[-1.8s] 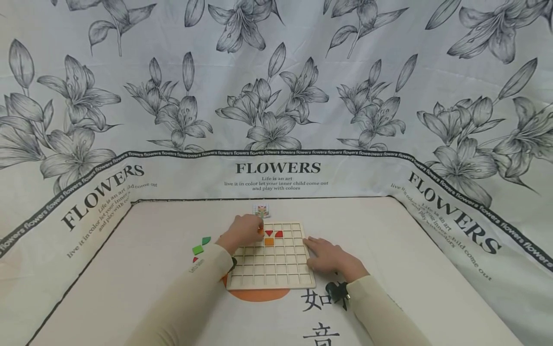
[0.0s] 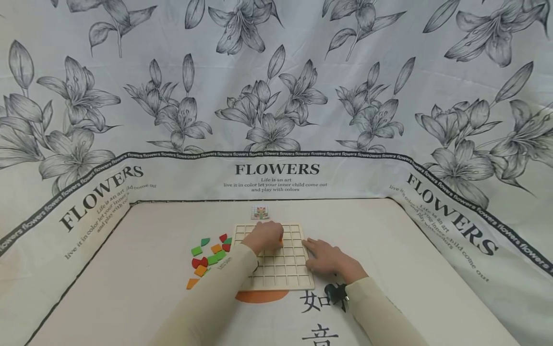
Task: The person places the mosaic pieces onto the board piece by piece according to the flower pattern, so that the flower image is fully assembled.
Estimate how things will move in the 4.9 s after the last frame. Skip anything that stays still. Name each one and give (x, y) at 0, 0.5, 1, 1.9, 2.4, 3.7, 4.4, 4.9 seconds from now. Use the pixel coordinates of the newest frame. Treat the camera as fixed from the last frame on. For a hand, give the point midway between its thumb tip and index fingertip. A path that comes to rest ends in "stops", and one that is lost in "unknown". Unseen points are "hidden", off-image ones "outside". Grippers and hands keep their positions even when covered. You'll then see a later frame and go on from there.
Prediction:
orange square tile: (216, 249) (216, 249) (216, 249) hidden hidden hidden hidden (236, 244)
left hand: (288, 243) (289, 243) (288, 242) (261, 231) (235, 238) (223, 249) (226, 245) (243, 245)

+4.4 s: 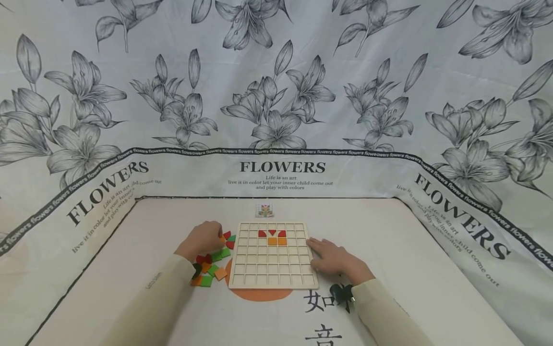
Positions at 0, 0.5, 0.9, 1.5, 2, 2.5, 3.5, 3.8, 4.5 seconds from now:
orange square tile: hidden (240, 242) (251, 242) (262, 240) stops
left hand: (230, 243) (248, 243) (258, 243) (270, 241) (272, 241) (272, 240) (230, 252) (228, 257) (231, 274)

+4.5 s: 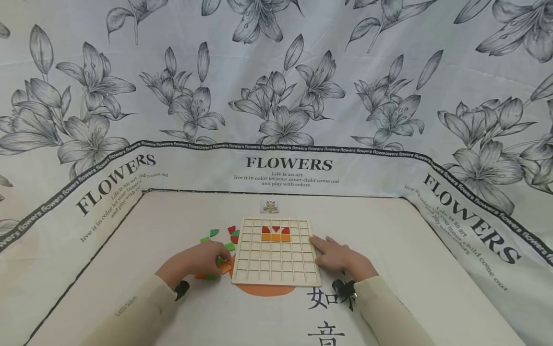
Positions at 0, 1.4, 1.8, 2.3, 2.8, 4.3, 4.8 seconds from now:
orange square tile: (226, 267) (259, 248) (272, 248) stops
left hand: (236, 269) (270, 252) (282, 250) (286, 250) (286, 249) (284, 246) (265, 231)

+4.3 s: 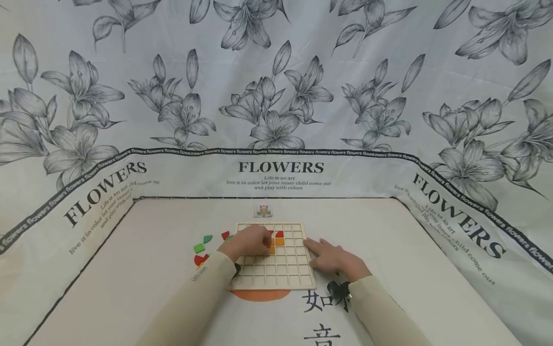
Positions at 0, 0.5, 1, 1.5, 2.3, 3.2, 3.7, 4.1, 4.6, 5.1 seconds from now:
green quarter-circle tile: (207, 238) hidden hidden hidden (206, 238) (209, 236) (211, 235) (224, 236) (237, 239) (252, 243)
left hand: (278, 249) (258, 235) (242, 239) (233, 244) (217, 241) (220, 239) (223, 239) (233, 235) (245, 238) (260, 240)

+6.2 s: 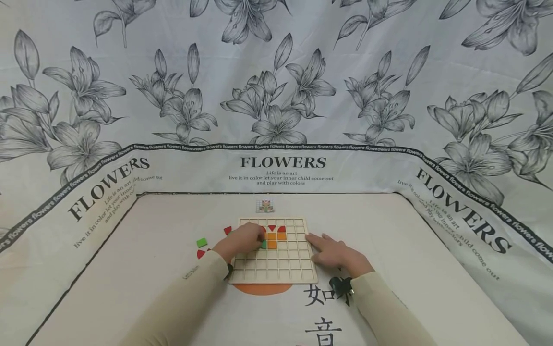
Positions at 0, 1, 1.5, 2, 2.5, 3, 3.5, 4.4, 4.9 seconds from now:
green quarter-circle tile: hidden hidden hidden hidden (233, 232) (232, 230) (232, 225) (244, 222) (258, 226)
left hand: (272, 243) (268, 241) (253, 230) (244, 229) (241, 232) (241, 232) (244, 231) (258, 225) (268, 230)

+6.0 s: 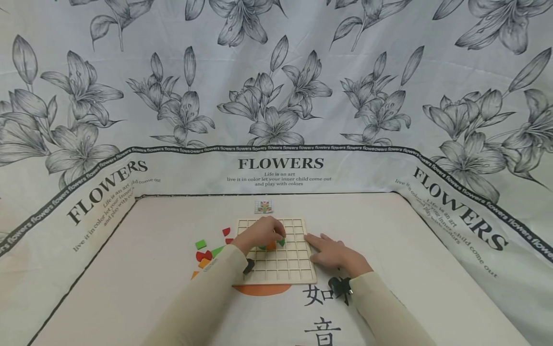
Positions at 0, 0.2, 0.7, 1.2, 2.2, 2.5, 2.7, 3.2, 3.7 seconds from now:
left hand: (292, 238) (293, 238) (294, 240) (293, 243) (292, 246) (291, 245) (290, 246) (273, 235) (249, 237)

